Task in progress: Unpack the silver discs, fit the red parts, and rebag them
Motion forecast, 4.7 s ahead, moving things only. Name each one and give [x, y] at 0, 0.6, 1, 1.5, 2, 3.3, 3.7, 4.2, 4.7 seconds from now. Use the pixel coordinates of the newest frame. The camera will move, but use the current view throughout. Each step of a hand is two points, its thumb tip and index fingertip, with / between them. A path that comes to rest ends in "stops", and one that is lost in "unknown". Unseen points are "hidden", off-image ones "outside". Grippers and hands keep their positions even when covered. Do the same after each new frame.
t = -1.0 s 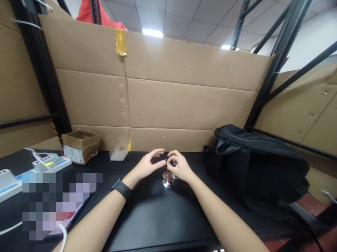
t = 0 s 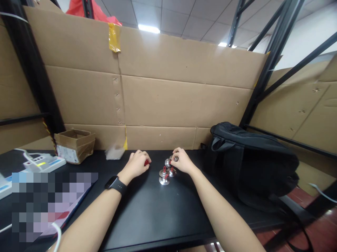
small clear plastic bag: hidden hidden hidden hidden hidden hidden [154, 152] [159, 153] [159, 157]
left hand: [149, 164]/[151, 164] [149, 163]/[148, 166] [152, 159]/[152, 160] [152, 158]/[153, 161] [152, 160]/[152, 162] [118, 151]/[120, 146] [149, 154]/[152, 154] [164, 171]/[167, 170] [163, 167]/[161, 169]
right hand: [172, 162]/[172, 163] [173, 161]/[172, 156] [173, 161]/[172, 157] [174, 161]/[172, 157] [174, 160]/[172, 156] [174, 160]/[172, 156] [170, 162]/[166, 159] [168, 166]/[164, 165] [169, 164]/[167, 165]

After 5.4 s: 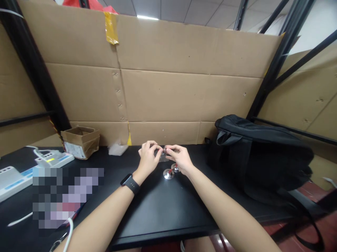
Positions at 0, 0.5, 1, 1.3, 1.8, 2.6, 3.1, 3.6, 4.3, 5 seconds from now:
silver disc with red stem: [166, 150] [165, 152] [164, 152] [177, 145] [179, 144] [172, 149] [166, 159] [165, 162] [164, 162] [160, 164]
silver disc with red stem: [163, 150] [163, 152] [162, 152] [176, 145] [178, 144] [171, 150] [164, 160] [164, 164] [163, 163] [157, 167]
small clear plastic bag: [163, 157] [163, 157] [163, 156] [163, 155] [161, 151] [155, 173] [158, 175] [158, 174] [156, 171] [154, 171]
left hand: [161, 149]/[161, 151] [162, 150]/[162, 151] [160, 148]/[161, 149] [156, 155]/[158, 153] [155, 148]/[156, 146] [157, 165]/[159, 165] [153, 178]/[158, 171] [152, 174]/[155, 172] [155, 170]/[155, 165] [157, 164]/[157, 158]
right hand: [167, 149]/[166, 148] [167, 150]/[166, 146] [165, 153]/[165, 147] [175, 143]/[177, 140] [178, 143]/[181, 139] [171, 154]/[172, 145] [167, 167]/[164, 159] [168, 170]/[163, 161] [164, 171]/[162, 162] [162, 170]/[158, 163]

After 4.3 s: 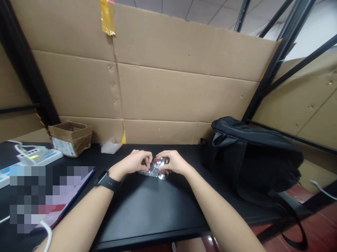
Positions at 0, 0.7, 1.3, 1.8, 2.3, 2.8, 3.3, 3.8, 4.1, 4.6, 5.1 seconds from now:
silver disc with red stem: [159, 162] [154, 164] [156, 160] [156, 164] [158, 152] [159, 153] [158, 153] [160, 152] [160, 153] [160, 154] [156, 159]
silver disc with red stem: [157, 163] [152, 167] [154, 165] [152, 169] [154, 157] [157, 158] [155, 165] [156, 167] [155, 168] [155, 168] [151, 169]
small clear plastic bag: [150, 171] [148, 171] [151, 168] [151, 171] [153, 159] [157, 161] [156, 163] [158, 162] [158, 162] [157, 163] [154, 165]
left hand: [149, 170]/[150, 165] [151, 164]/[152, 157] [154, 161]/[153, 156] [156, 161]/[157, 152] [153, 151]/[150, 143] [155, 151]/[152, 146] [155, 149]/[152, 145] [160, 161]/[156, 148] [159, 157]/[157, 146] [160, 158]/[160, 148] [158, 150]/[160, 144]
right hand: [159, 171]/[156, 162] [157, 170]/[152, 163] [158, 162]/[156, 154] [156, 162]/[160, 158] [161, 156]/[162, 149] [163, 153]/[164, 149] [162, 152]/[164, 149] [164, 150]/[167, 148] [164, 151]/[166, 148] [164, 152]/[163, 153] [161, 155]/[160, 157]

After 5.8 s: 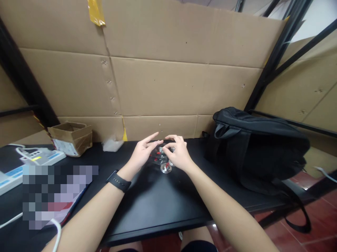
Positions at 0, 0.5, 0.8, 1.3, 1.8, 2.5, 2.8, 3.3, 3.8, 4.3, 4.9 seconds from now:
silver disc with red stem: [160, 152] [159, 156] [158, 157] [160, 155] [163, 152] [161, 147] [162, 147] [163, 147] [160, 149] [160, 149] [134, 137]
silver disc with red stem: [157, 160] [156, 162] [155, 159] [155, 156] [158, 154] [156, 148] [157, 148] [158, 147] [156, 148] [156, 148] hidden
small clear plastic bag: [159, 156] [157, 159] [155, 157] [156, 152] [160, 152] [158, 148] [160, 147] [160, 147] [158, 148] [158, 148] [133, 137]
left hand: [159, 142]/[158, 133] [160, 143]/[158, 133] [159, 143]/[158, 133] [151, 137]/[154, 129] [157, 151]/[159, 148] [154, 144]/[155, 146] [153, 144]/[158, 147] [162, 150]/[160, 143] [161, 146]/[160, 143] [161, 147]/[162, 142] [136, 141]/[137, 137]
right hand: [164, 148]/[162, 151] [162, 152]/[160, 154] [161, 150]/[159, 151] [162, 152]/[162, 152] [166, 149]/[165, 146] [167, 150]/[166, 140] [168, 147]/[169, 138] [166, 145]/[163, 143] [164, 151]/[165, 141] [163, 153]/[163, 149] [167, 146]/[168, 142]

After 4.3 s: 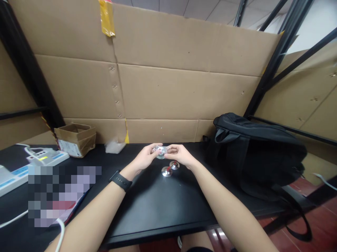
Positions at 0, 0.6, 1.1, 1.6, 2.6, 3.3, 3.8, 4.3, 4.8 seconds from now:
silver disc with red stem: [162, 152] [137, 140] [140, 148] [138, 147] stops
silver disc with red stem: [158, 150] hidden hidden [134, 146] [131, 146] stops
silver disc with red stem: [167, 172] [167, 172] [167, 172] [167, 172] [167, 172] [167, 172] [167, 172] [159, 160] [159, 150]
silver disc with red stem: [174, 165] [174, 165] [174, 165] [174, 165] [174, 165] [174, 165] [174, 165] [173, 159] [168, 148]
small clear plastic bag: [160, 151] [136, 140] [139, 148] [136, 147] stops
left hand: [162, 150]/[163, 145] [138, 144]/[139, 140] [137, 152]/[136, 148] [134, 154]/[140, 149] [158, 158]/[162, 157] [143, 152]/[146, 150] [170, 171]/[171, 169] [160, 157]/[160, 161] [157, 148]/[158, 149]
right hand: [164, 156]/[165, 152] [169, 149]/[169, 145] [172, 151]/[172, 149] [173, 150]/[173, 149] [176, 153]/[173, 150] [174, 158]/[170, 155] [177, 164]/[174, 164] [175, 156]/[174, 158] [170, 149]/[170, 151]

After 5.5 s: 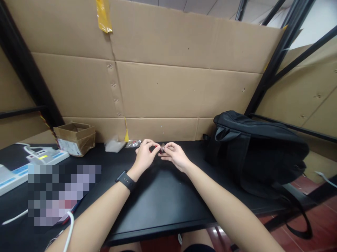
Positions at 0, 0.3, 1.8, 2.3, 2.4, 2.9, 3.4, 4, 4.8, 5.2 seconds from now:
silver disc with red stem: [162, 148] [162, 147] [170, 143] [172, 143] [172, 143] [175, 151] [178, 157] [173, 161] [166, 158] [164, 155]
silver disc with red stem: [164, 148] [163, 147] [172, 143] [174, 143] [173, 143] [177, 150] [179, 157] [175, 160] [169, 158] [166, 154]
small clear plastic bag: hidden hidden [142, 136] [158, 168] [166, 166] [170, 160] [168, 160] [167, 158] [165, 159] [161, 156]
left hand: [159, 147]/[159, 147] [159, 147]/[159, 147] [135, 141]/[140, 136] [158, 164]/[162, 168] [164, 170]/[168, 168] [173, 173]/[175, 165] [173, 176]/[177, 168] [173, 178]/[177, 168] [165, 179]/[174, 171] [157, 172]/[165, 175]
right hand: [164, 148]/[166, 148] [165, 147]/[163, 142] [172, 144]/[172, 139] [173, 144]/[174, 138] [172, 145]/[173, 139] [178, 156]/[174, 149] [179, 165]/[177, 158] [179, 163]/[176, 160] [170, 162]/[172, 155] [165, 159]/[168, 155]

